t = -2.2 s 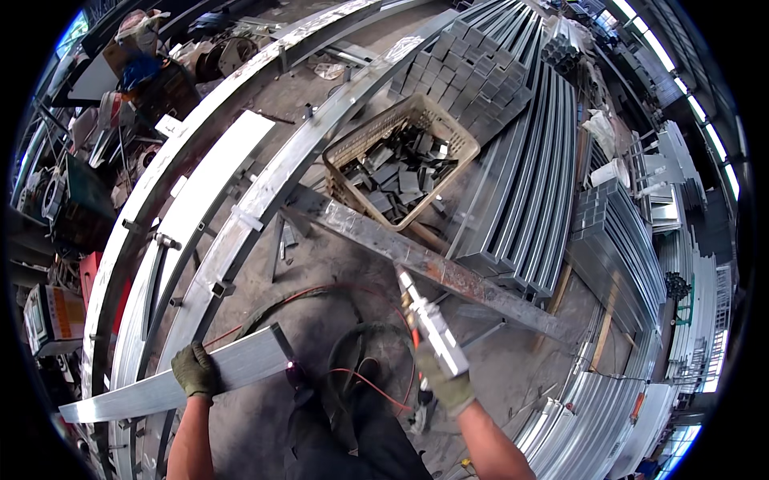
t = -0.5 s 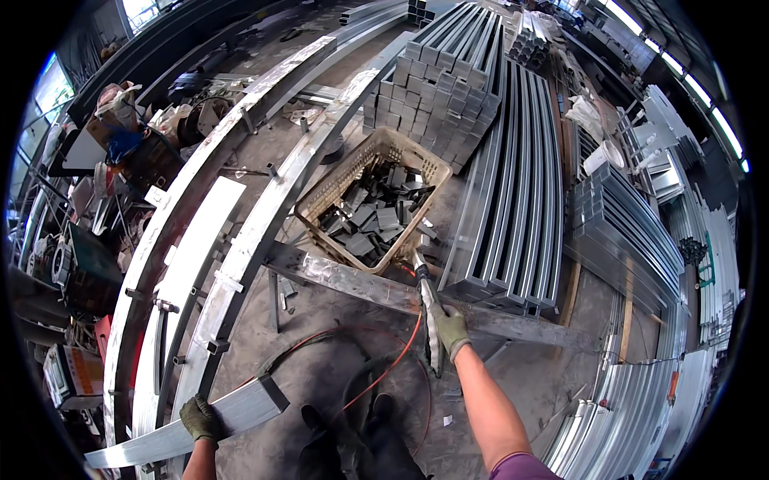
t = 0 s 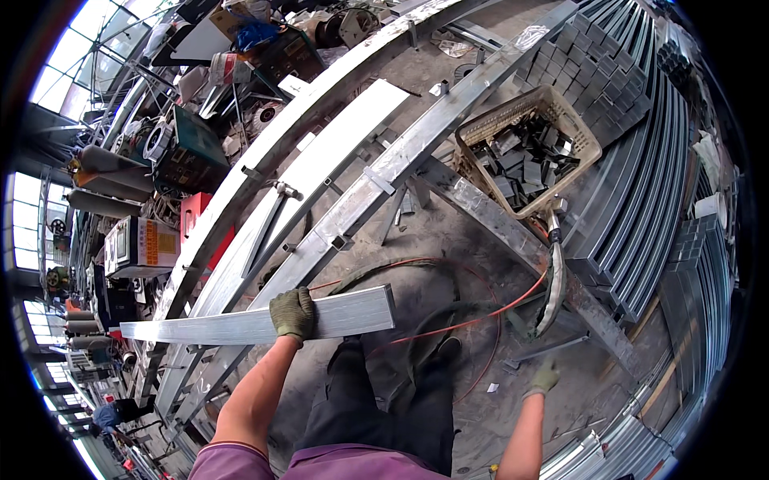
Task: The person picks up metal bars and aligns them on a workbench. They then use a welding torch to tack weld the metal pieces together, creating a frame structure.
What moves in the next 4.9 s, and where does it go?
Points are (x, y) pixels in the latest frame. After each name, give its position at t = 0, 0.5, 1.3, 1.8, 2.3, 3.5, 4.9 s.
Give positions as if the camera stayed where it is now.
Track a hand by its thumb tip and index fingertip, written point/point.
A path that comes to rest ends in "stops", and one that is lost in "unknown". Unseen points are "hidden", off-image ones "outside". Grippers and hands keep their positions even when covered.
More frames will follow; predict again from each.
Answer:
long welded metal frame: (258, 325) (323, 317) (380, 311) (428, 360) (471, 403) (620, 453) (682, 410)
left hand: (302, 294)/(299, 301) (311, 310)/(311, 309) (249, 326)/(252, 318) (296, 337)/(303, 327) (391, 402)/(396, 385) (583, 459)/(582, 451) (669, 415)/(666, 409)
right hand: (546, 350)/(544, 356) (334, 357)/(334, 354) (335, 334)/(339, 327) (380, 370)/(384, 359) (461, 414)/(449, 401) (591, 468)/(586, 460) (672, 415)/(667, 408)

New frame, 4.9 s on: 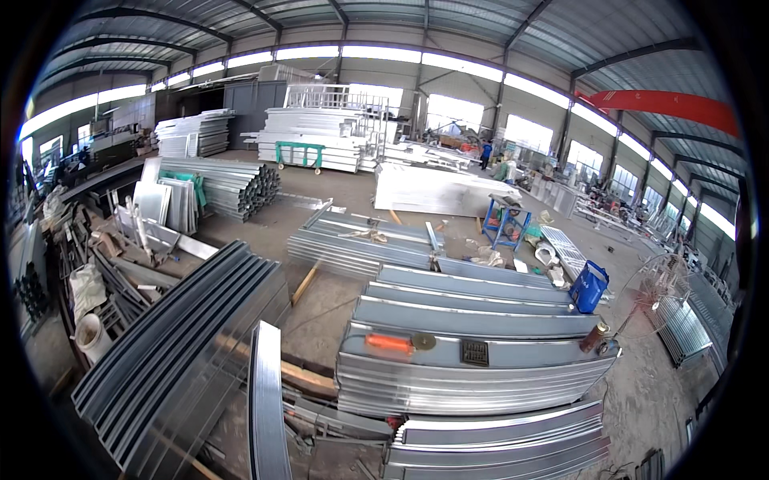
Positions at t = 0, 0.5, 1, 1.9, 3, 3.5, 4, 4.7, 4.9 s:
long welded metal frame: (268, 432) (263, 380) (244, 451) (167, 400) (205, 358) (195, 360) (139, 415) stops
left hand: outside (224, 439)/(221, 446) (221, 455)/(219, 461) (187, 377)/(188, 377) (182, 368)/(178, 370) (171, 362)/(164, 362) (214, 418)/(223, 428) (297, 364)/(304, 364) (284, 371)/(290, 370)
right hand: (279, 479)/(278, 478) (230, 415)/(236, 423) (239, 408)/(238, 409) (219, 344)/(217, 352) (212, 325)/(215, 328) (204, 324)/(210, 330) (228, 344)/(229, 343) (162, 397)/(166, 398) (175, 399)/(179, 395)

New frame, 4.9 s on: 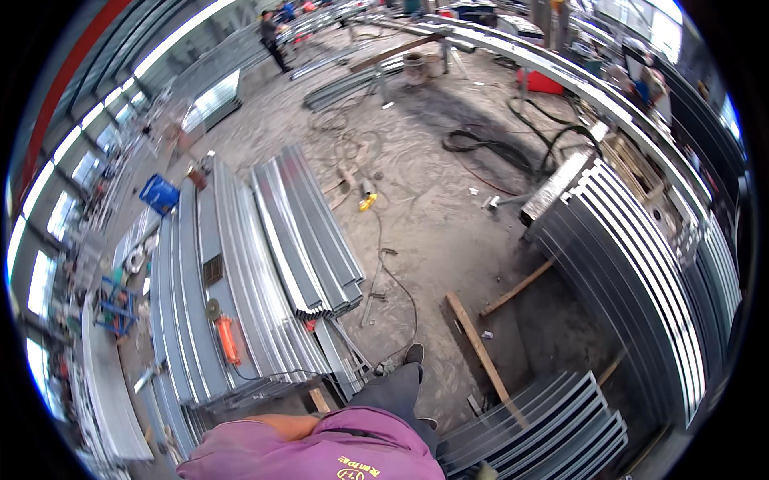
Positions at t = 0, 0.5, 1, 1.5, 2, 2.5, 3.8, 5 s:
long galvanized channel bar: (327, 218) (327, 218) (327, 218) (327, 218) (327, 218) (339, 243) (335, 214) (359, 167)
long galvanized channel bar: hidden (315, 226) (315, 226) (315, 226) (315, 226) (333, 251) (330, 215) (356, 164)
left hand: (333, 426)/(329, 425) (342, 328)/(339, 335) (351, 382)/(349, 388) (336, 324)/(349, 331) (355, 312)/(369, 316) (359, 309)/(372, 312) (358, 240)/(367, 255) (396, 178)/(408, 188)
right hand: (480, 459)/(472, 463) (491, 380)/(492, 386) (485, 292)/(487, 298) (483, 274)/(488, 275) (368, 262)/(374, 265) (363, 277)/(370, 281) (369, 246)/(378, 252) (394, 164)/(417, 171)

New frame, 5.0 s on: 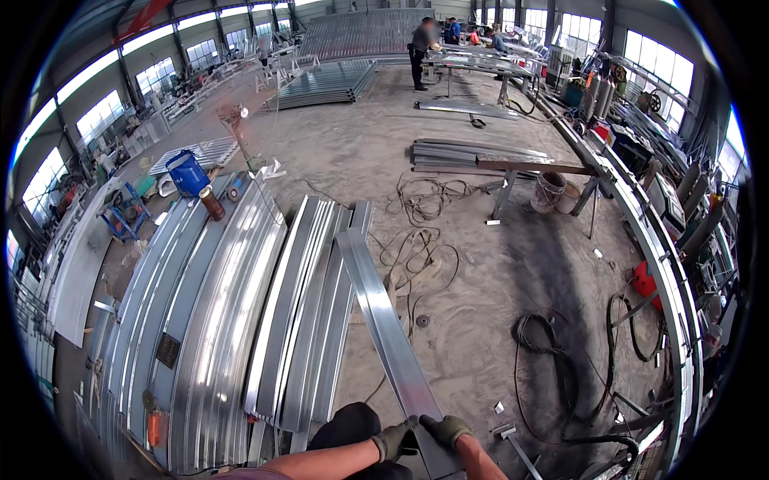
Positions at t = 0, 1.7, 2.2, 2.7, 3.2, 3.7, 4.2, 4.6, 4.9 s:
long galvanized channel bar: (394, 354) (477, 265) (531, 221) (583, 223) (611, 233) (635, 227) (642, 222) (640, 225) (650, 262)
long galvanized channel bar: (389, 358) (477, 264) (530, 220) (587, 217) (612, 230) (638, 222) (647, 214) (643, 218) (633, 262)
left hand: (416, 418)/(421, 431) (455, 243)/(469, 250) (521, 173)/(542, 188) (567, 238)/(580, 245) (615, 235)/(626, 243) (648, 234)/(648, 248) (652, 249)/(651, 255) (647, 250)/(645, 257) (645, 235)/(646, 244)
right hand: (422, 418)/(444, 427) (531, 406)/(550, 409) (579, 351)/(581, 355) (621, 349)/(621, 360) (634, 277)/(630, 276) (658, 285)/(654, 285) (675, 274)/(667, 279) (673, 274)/(667, 276) (664, 289)/(657, 290)

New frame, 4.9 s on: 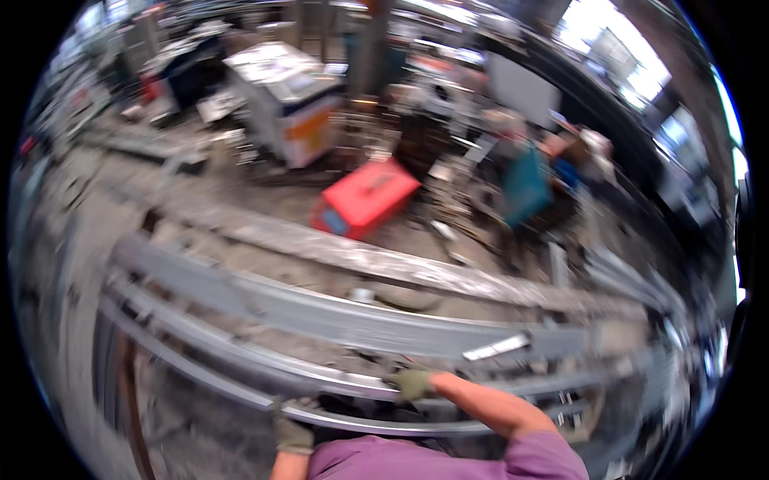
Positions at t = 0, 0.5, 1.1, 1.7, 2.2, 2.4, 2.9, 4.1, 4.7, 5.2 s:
long galvanized channel bar: (324, 379) (406, 396) (402, 397) (396, 396) (258, 366) (258, 366) (258, 366) (258, 366) (258, 366) (430, 389)
long galvanized channel bar: (306, 415) (354, 433) (349, 436) (348, 428) (338, 414) (275, 399) (276, 392) (374, 403) (409, 404) (415, 411)
left hand: (271, 396)/(291, 403) (255, 394)/(276, 408) (259, 391)/(275, 407) (255, 391)/(279, 399) (274, 384)/(291, 390) (277, 388)/(291, 393) (305, 401)/(311, 417) (290, 376)/(288, 390) (362, 396)/(345, 389) (441, 401)/(446, 380)
right hand: (395, 404)/(380, 380) (376, 404)/(368, 389) (371, 397)/(368, 390) (399, 401)/(400, 388) (377, 424)/(382, 408) (374, 416)/(379, 408) (392, 408)/(399, 407) (431, 415)/(436, 406) (431, 408)/(429, 405) (446, 415)/(446, 410)

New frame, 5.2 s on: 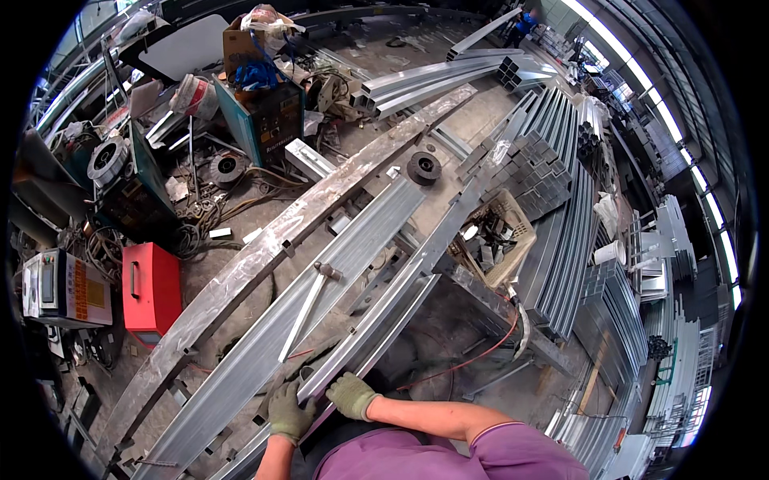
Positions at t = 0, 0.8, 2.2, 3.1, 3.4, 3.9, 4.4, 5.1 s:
long galvanized channel bar: (306, 390) (306, 380) (306, 382) (332, 365) stops
long galvanized channel bar: (322, 414) (335, 386) (339, 394) stops
small metal end cap: hidden hidden (483, 262) (428, 268) (432, 268) (425, 270) (421, 274) (422, 276)
left hand: (312, 402)/(295, 383) (313, 392)/(302, 376) (354, 342)/(344, 333) (376, 326)/(363, 314) (377, 327)/(369, 317) (377, 332)/(369, 323) (377, 333)/(368, 323) (378, 326)/(369, 320)
right hand: (338, 401)/(335, 395) (360, 363)/(356, 359) (482, 262)/(482, 262) (435, 264)/(436, 266) (435, 274)/(438, 269) (422, 274)/(428, 273) (420, 282)/(424, 276) (420, 284)/(423, 273)

